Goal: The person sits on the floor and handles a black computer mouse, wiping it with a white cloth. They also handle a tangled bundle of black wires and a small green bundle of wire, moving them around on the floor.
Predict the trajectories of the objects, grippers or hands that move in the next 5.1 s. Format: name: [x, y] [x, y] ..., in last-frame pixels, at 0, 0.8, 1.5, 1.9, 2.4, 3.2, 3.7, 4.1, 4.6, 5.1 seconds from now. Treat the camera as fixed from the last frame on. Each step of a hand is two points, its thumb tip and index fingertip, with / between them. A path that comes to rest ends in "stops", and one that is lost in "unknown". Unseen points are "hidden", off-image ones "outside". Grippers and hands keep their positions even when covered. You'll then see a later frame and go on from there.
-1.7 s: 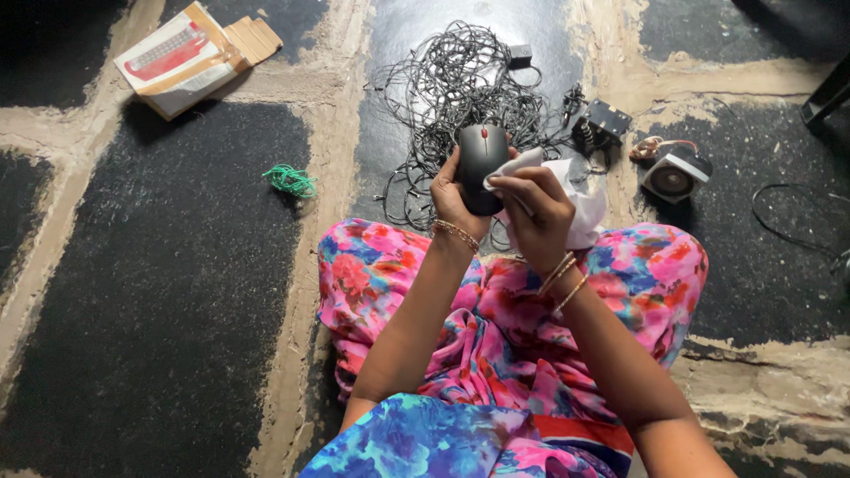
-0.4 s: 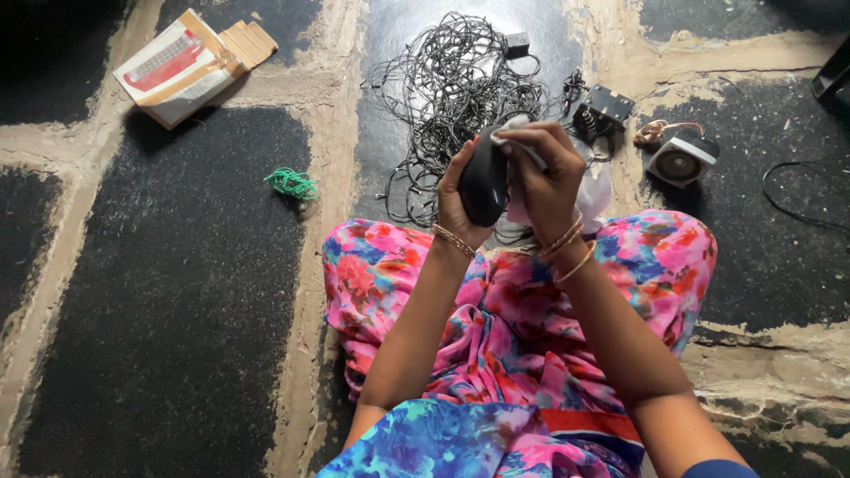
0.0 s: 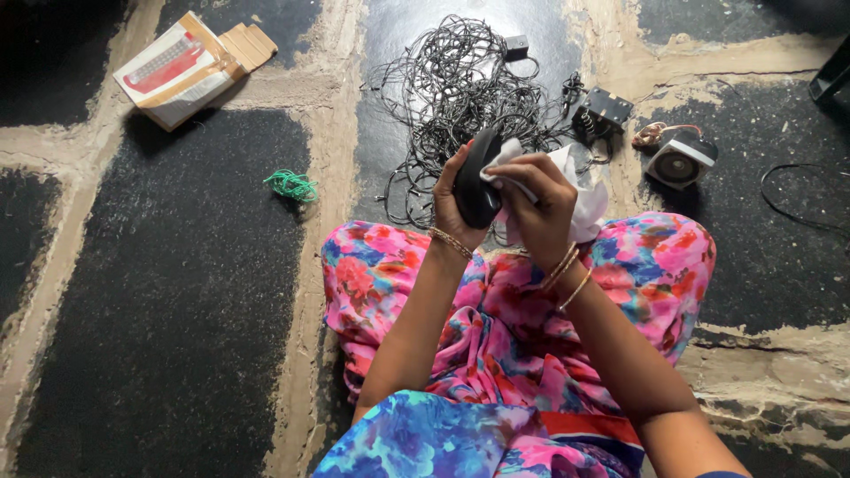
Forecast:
black wired computer mouse: [478, 178] [488, 179] [498, 195] [506, 198] [506, 195] [494, 194] [495, 192] [498, 191] [491, 201] [466, 182]
white cloth: [578, 194] [587, 190] [589, 193] [548, 215] [546, 213] [528, 190] [528, 197] [530, 209] [593, 212] [566, 199]
left hand: [460, 148]/[479, 139] [471, 148]/[488, 139] [484, 157]/[493, 154] [492, 160]/[506, 158] [493, 162]/[513, 161] [499, 220]/[512, 145] [510, 221]/[512, 143] [497, 224]/[520, 138] [475, 176]/[506, 160] [439, 148]/[477, 141]
right hand: [498, 180]/[492, 169] [512, 164]/[506, 155] [513, 174]/[509, 163] [533, 148]/[530, 143] [529, 151]/[528, 146] [516, 169]/[512, 158] [521, 171]/[513, 160] [527, 170]/[526, 163] [522, 161]/[517, 152] [477, 186]/[471, 174]

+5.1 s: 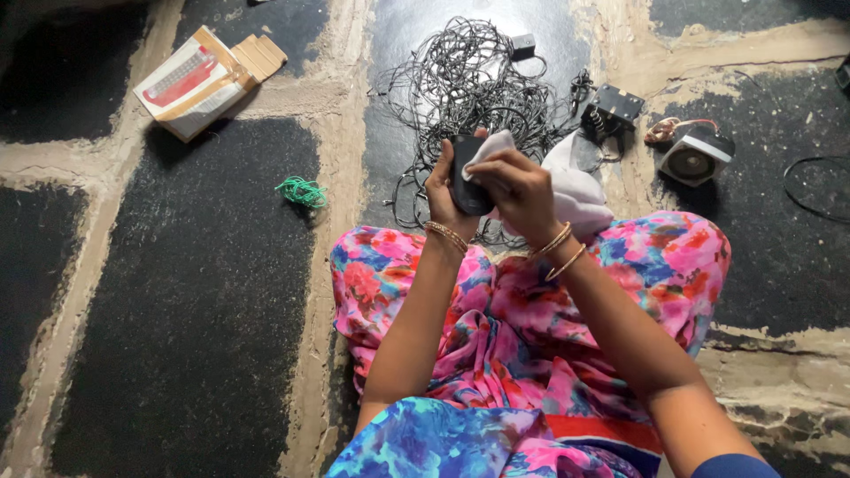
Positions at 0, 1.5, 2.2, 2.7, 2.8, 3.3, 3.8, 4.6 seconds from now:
black wired computer mouse: [469, 174] [478, 226] [461, 215] [467, 217] [463, 217] [468, 218] [465, 223] [473, 227]
white cloth: [570, 190] [554, 187] [540, 193] [539, 194] [537, 194] [540, 195] [547, 191] [554, 189]
left hand: [440, 141]/[479, 133] [467, 203]/[481, 206] [442, 201]/[474, 201] [451, 205]/[472, 210] [443, 206]/[475, 207] [450, 206]/[471, 211] [446, 208]/[472, 204] [457, 208]/[473, 207]
right hand: [479, 178]/[471, 167] [481, 198]/[479, 192] [463, 238]/[456, 233] [460, 238]/[453, 231] [457, 245]/[452, 239] [462, 238]/[455, 231] [477, 220]/[472, 215] [483, 204]/[482, 200]

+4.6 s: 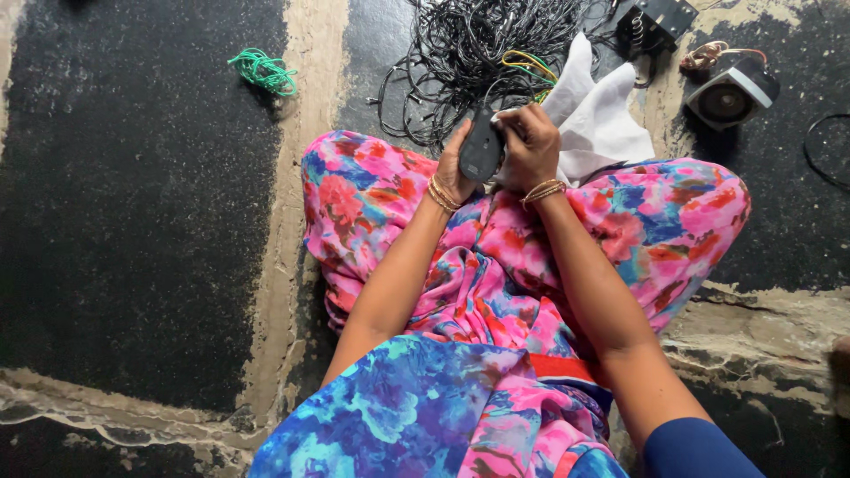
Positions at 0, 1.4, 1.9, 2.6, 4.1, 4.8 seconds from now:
white cloth: [592, 119] [591, 123] [584, 119] [593, 120] [576, 125] [591, 116]
right hand: [503, 124]/[503, 119] [496, 130]/[500, 126] [489, 139]/[488, 134] [507, 123]/[509, 120] [473, 154]/[471, 149] [497, 121]/[499, 116]

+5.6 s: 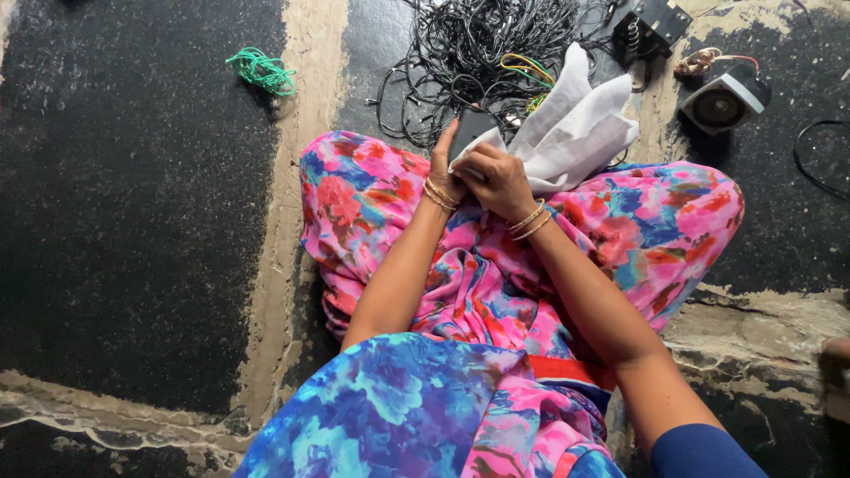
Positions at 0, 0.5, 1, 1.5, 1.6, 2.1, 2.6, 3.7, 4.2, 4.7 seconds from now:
black wired computer mouse: [469, 138] [461, 140] [473, 149] [476, 149] [479, 145] [477, 144] [470, 139] [468, 133] [476, 136] [488, 155]
white cloth: [571, 129] [574, 126] [585, 122] [587, 123] [591, 122] [594, 121] [584, 125] [660, 113] [807, 236] [807, 264]
left hand: [453, 120]/[472, 121] [442, 120]/[460, 117] [458, 123]/[478, 121] [456, 119]/[479, 126] [460, 126]/[483, 123] [463, 127]/[486, 126] [459, 124]/[476, 130] [453, 124]/[472, 124] [464, 129]/[480, 111] [478, 146]/[501, 134]
right hand: [458, 173]/[457, 168] [476, 160]/[476, 154] [497, 128]/[498, 125] [497, 127]/[499, 124] [507, 121]/[509, 117] [505, 120]/[506, 116] [488, 151]/[486, 143] [761, 47]/[763, 41] outside [516, 150]/[514, 108]

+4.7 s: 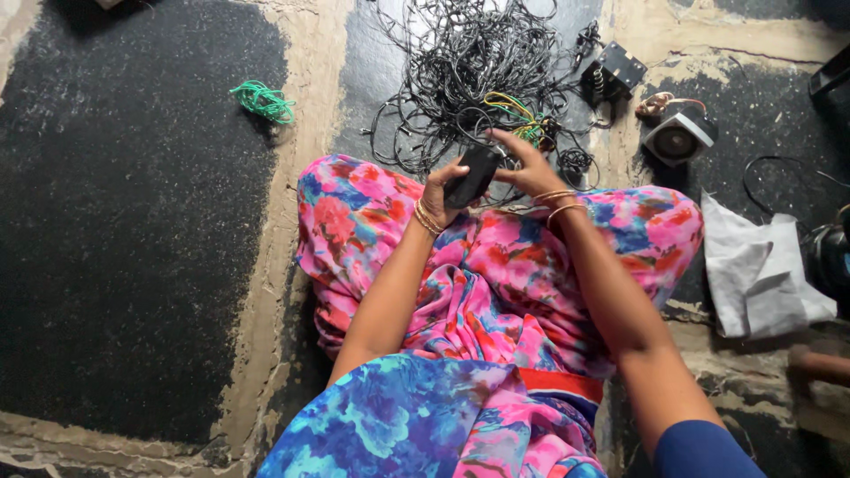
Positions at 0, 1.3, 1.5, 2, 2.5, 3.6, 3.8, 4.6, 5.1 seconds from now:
black wired computer mouse: [471, 175] [426, 144] [424, 145] [347, 112] [482, 141] [467, 149] [471, 149] [390, 109] [487, 147]
left hand: [463, 167]/[482, 158] [412, 139]/[417, 134] [425, 141]/[417, 131] [341, 115]/[344, 107] [486, 148]/[470, 116] [475, 136]/[469, 121] [480, 137]/[477, 120] [389, 93]/[395, 81] [502, 152]/[487, 125]
right hand: [496, 173]/[493, 137] [479, 179]/[475, 173] [474, 188]/[470, 181] [540, 143]/[538, 140] [531, 130]/[524, 130] [491, 149]/[512, 105] [509, 144]/[515, 110] [559, 123]/[551, 128] [524, 131]/[519, 113]

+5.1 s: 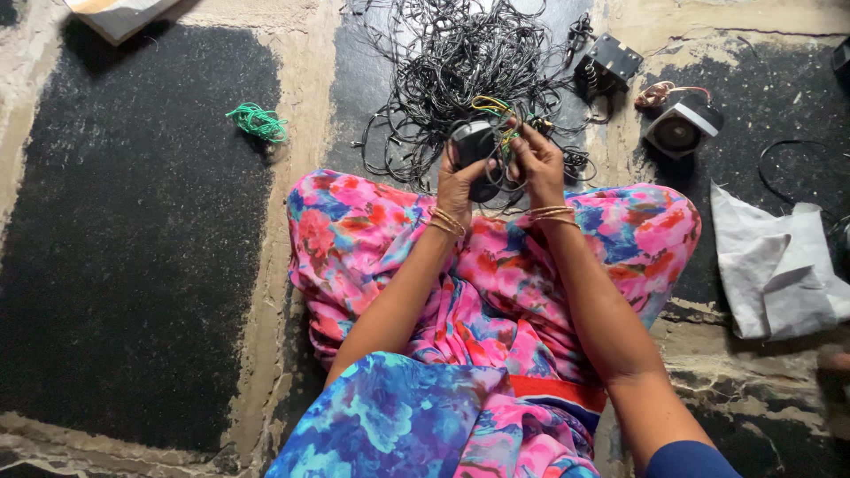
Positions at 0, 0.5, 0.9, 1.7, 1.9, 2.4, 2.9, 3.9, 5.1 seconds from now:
black wired computer mouse: [477, 158] [476, 163] [470, 155] [467, 167] [461, 165] [478, 168] [472, 170] [430, 141] [461, 129]
left hand: [492, 162]/[476, 136] [494, 159]/[482, 139] [489, 150]/[463, 133] [480, 150]/[476, 143] [473, 147]/[470, 140] [486, 153]/[481, 140] [479, 145]/[476, 138] [442, 117]/[432, 110] [467, 102]/[456, 92]
right hand: [515, 139]/[509, 121] [502, 152]/[494, 137] [496, 154]/[495, 150] [486, 154]/[492, 152] [485, 159]/[487, 151] [495, 153]/[502, 116] [490, 154]/[504, 122] [523, 126]/[513, 120] [509, 163]/[502, 150]

